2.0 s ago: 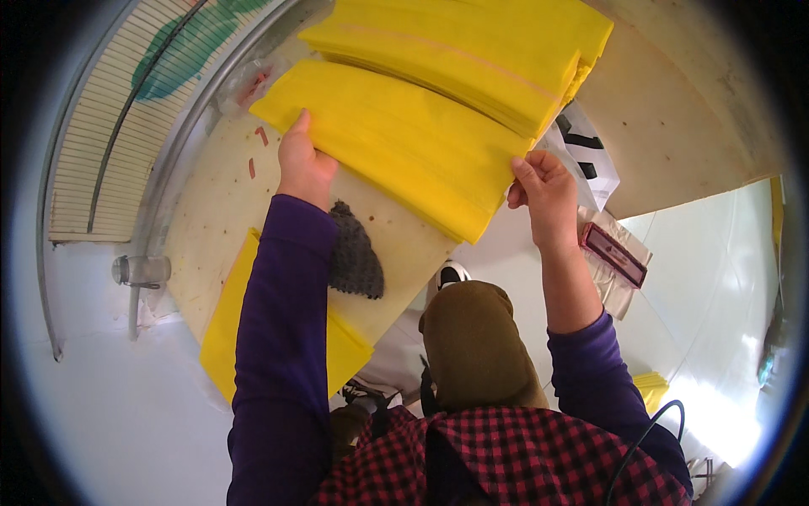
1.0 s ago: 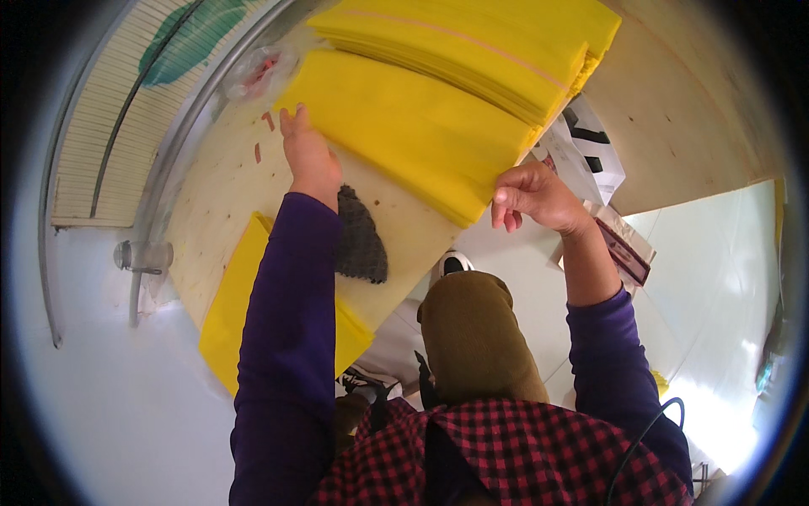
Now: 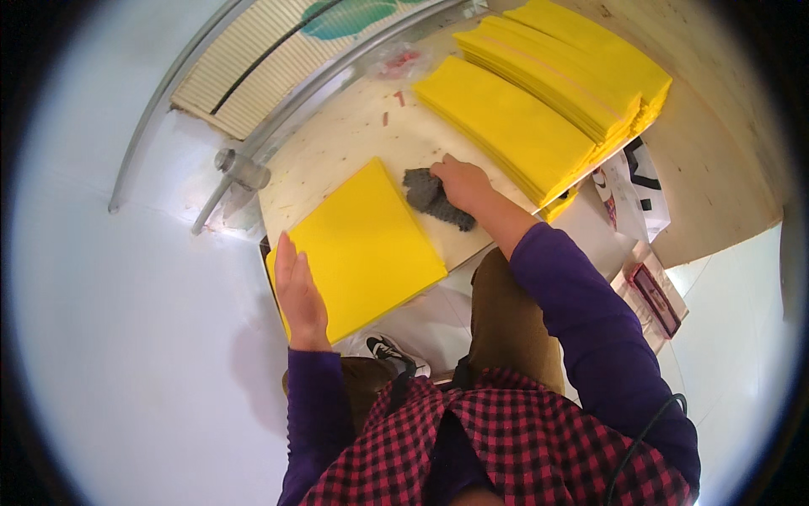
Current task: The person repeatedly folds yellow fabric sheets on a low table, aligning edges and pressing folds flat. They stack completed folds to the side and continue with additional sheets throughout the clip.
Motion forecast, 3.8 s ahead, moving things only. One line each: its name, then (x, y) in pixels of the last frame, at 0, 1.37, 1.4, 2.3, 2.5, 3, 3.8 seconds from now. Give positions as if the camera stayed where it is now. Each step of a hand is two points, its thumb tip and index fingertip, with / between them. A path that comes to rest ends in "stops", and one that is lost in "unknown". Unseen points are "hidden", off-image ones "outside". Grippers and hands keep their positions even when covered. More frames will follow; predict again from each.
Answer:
dark grey knitted cloth: (437, 199) (406, 206) stops
flat yellow fabric sheets: (358, 250) (358, 250) (358, 250) (359, 263) (358, 265) (358, 267) (361, 258)
left hand: (298, 255)/(285, 234) (283, 329)/(284, 324) (287, 322)/(287, 319) (293, 290)/(290, 282) (289, 289)/(286, 280) (296, 305)/(296, 296) (303, 269)/(301, 259)
right hand: (446, 183)/(434, 173) (411, 220)/(417, 214) (404, 223)/(409, 217) (381, 206)/(384, 195) (384, 198)/(389, 188) (397, 211)/(399, 201) (381, 203)/(382, 188)

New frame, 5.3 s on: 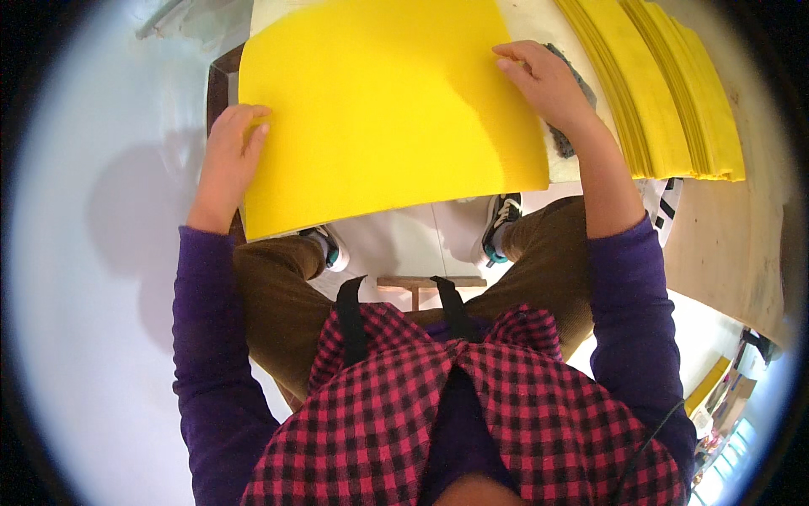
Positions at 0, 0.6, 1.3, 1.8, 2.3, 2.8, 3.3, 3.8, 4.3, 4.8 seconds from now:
dark grey knitted cloth: (571, 99) (571, 99) (571, 99) (571, 99) (571, 99) (571, 99) (571, 99) (552, 96) (560, 87) (566, 87)
left hand: (261, 126)/(262, 113) (262, 152)/(263, 139) (269, 173)/(269, 143) (272, 183)/(269, 151) (269, 182)/(269, 151) (271, 187)/(270, 156) (271, 186)/(268, 155) (256, 174)/(252, 147) (248, 164)/(245, 139) (196, 145)/(224, 117)
right hand: (502, 58)/(504, 52) (501, 99)/(497, 94) (527, 125)/(518, 103) (523, 131)/(522, 117) (529, 123)/(533, 119) (530, 133)/(532, 127) (531, 135)/(532, 128) (562, 95)/(559, 60) (558, 69)/(568, 42) (550, 86)/(525, 67)

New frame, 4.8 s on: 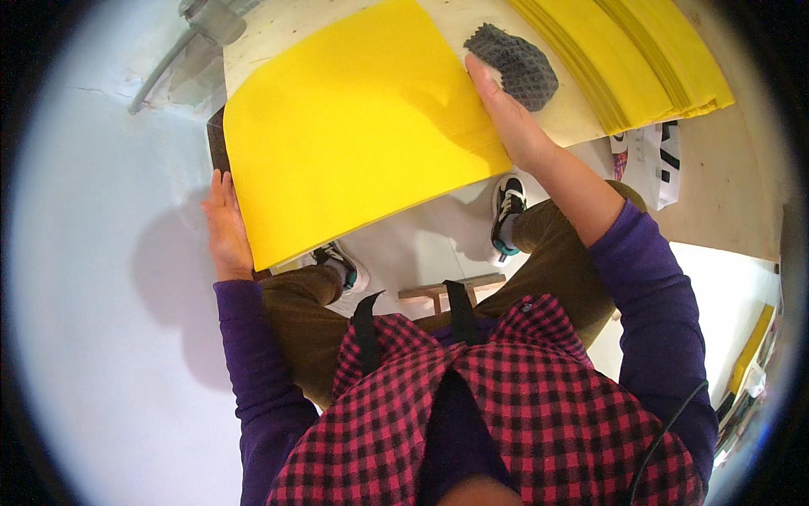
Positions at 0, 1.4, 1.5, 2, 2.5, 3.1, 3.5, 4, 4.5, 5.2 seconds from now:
flat yellow fabric sheets: (358, 129) (353, 123) (353, 123) (364, 118) (369, 112) (372, 112) (373, 113) (373, 110) stops
left hand: (200, 201)/(221, 172) (352, 203)/(351, 162) (386, 191)/(388, 149) (429, 169)/(422, 130) (455, 166)/(445, 123) (449, 154)/(443, 126) (435, 139)/(436, 127) (440, 142)/(434, 127) (424, 145)/(432, 109) (417, 146)/(433, 129)
right hand: (484, 68)/(467, 58) (504, 158)/(476, 126) (504, 157)/(475, 123) (490, 151)/(492, 126) (487, 148)/(491, 126) (476, 121)/(490, 111) (489, 119)/(484, 89) (471, 112)/(476, 98) (453, 95)/(462, 94) (522, 93)/(528, 73)

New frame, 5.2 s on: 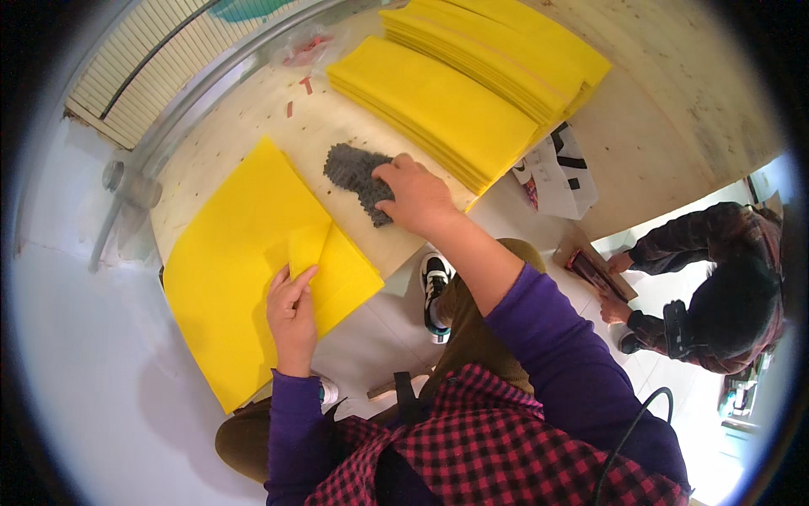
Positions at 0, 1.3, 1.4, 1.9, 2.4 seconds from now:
flat yellow fabric sheets: (258, 268) (259, 279) (259, 278) (258, 280) (257, 285)
right hand: (382, 198)/(381, 175) (369, 257)/(356, 245) (367, 260)/(354, 247) (364, 267)/(353, 248) (359, 261)/(356, 252)

